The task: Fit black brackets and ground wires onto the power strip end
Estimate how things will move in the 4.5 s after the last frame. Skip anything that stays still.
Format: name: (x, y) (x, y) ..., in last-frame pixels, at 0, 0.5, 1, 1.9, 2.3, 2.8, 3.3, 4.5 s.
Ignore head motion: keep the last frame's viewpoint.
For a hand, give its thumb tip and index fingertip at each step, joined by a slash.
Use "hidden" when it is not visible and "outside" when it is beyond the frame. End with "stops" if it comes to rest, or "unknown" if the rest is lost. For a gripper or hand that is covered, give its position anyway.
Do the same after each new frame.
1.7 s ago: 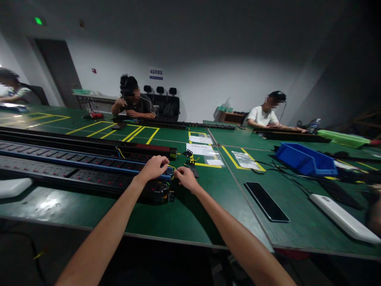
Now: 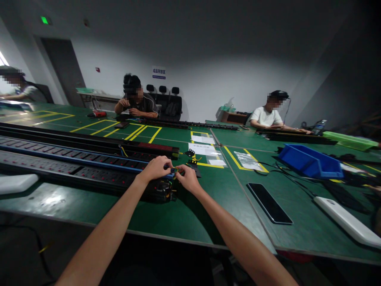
right hand: (177, 173)/(175, 169) (177, 173)/(175, 170) (177, 173)/(174, 170) (177, 173)/(174, 171) (177, 174)/(175, 172) (177, 173)/(175, 172) (177, 173)/(175, 170) (193, 161)/(187, 166)

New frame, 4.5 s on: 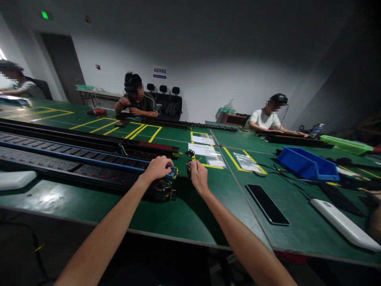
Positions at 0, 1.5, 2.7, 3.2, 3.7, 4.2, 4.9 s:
right hand: (193, 162)/(187, 166) (252, 188)/(260, 183) (207, 173)/(210, 166) (199, 166)/(202, 162) (196, 171)/(199, 168) (196, 172)/(198, 170) (194, 170)/(194, 169)

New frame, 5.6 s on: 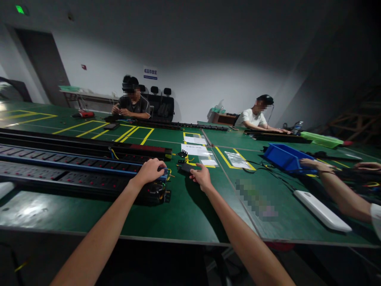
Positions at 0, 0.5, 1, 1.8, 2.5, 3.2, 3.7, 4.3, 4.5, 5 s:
black metal bracket: (186, 170) (185, 170) (185, 172) (184, 173) (185, 173) (182, 173) (181, 173) (177, 174) stops
right hand: (190, 170)/(195, 164) (190, 172)/(189, 166) (187, 174)/(186, 172) (186, 176)/(184, 173) (187, 175)/(185, 173) (185, 174)/(185, 178) (182, 173)/(182, 179) (177, 174)/(179, 183) stops

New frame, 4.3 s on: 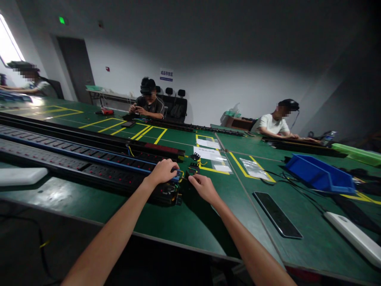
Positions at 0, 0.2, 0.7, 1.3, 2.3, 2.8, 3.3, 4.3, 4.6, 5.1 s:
right hand: (189, 176)/(191, 185) (190, 176)/(194, 187) (191, 175)/(191, 186) (196, 178)/(193, 177) (193, 186)/(187, 184) (191, 184)/(186, 176) (189, 187)/(184, 174) stops

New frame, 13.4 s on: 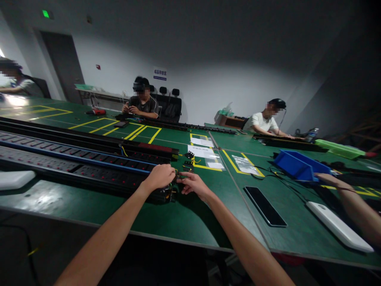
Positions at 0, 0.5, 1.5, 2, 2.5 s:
left hand: (173, 172)/(172, 177) (173, 172)/(173, 177) (172, 173)/(173, 178) (164, 168)/(165, 169) (165, 168)/(166, 171)
right hand: (181, 182)/(178, 173) (181, 182)/(178, 174) (189, 176)/(192, 168) (190, 176)/(192, 168) unknown

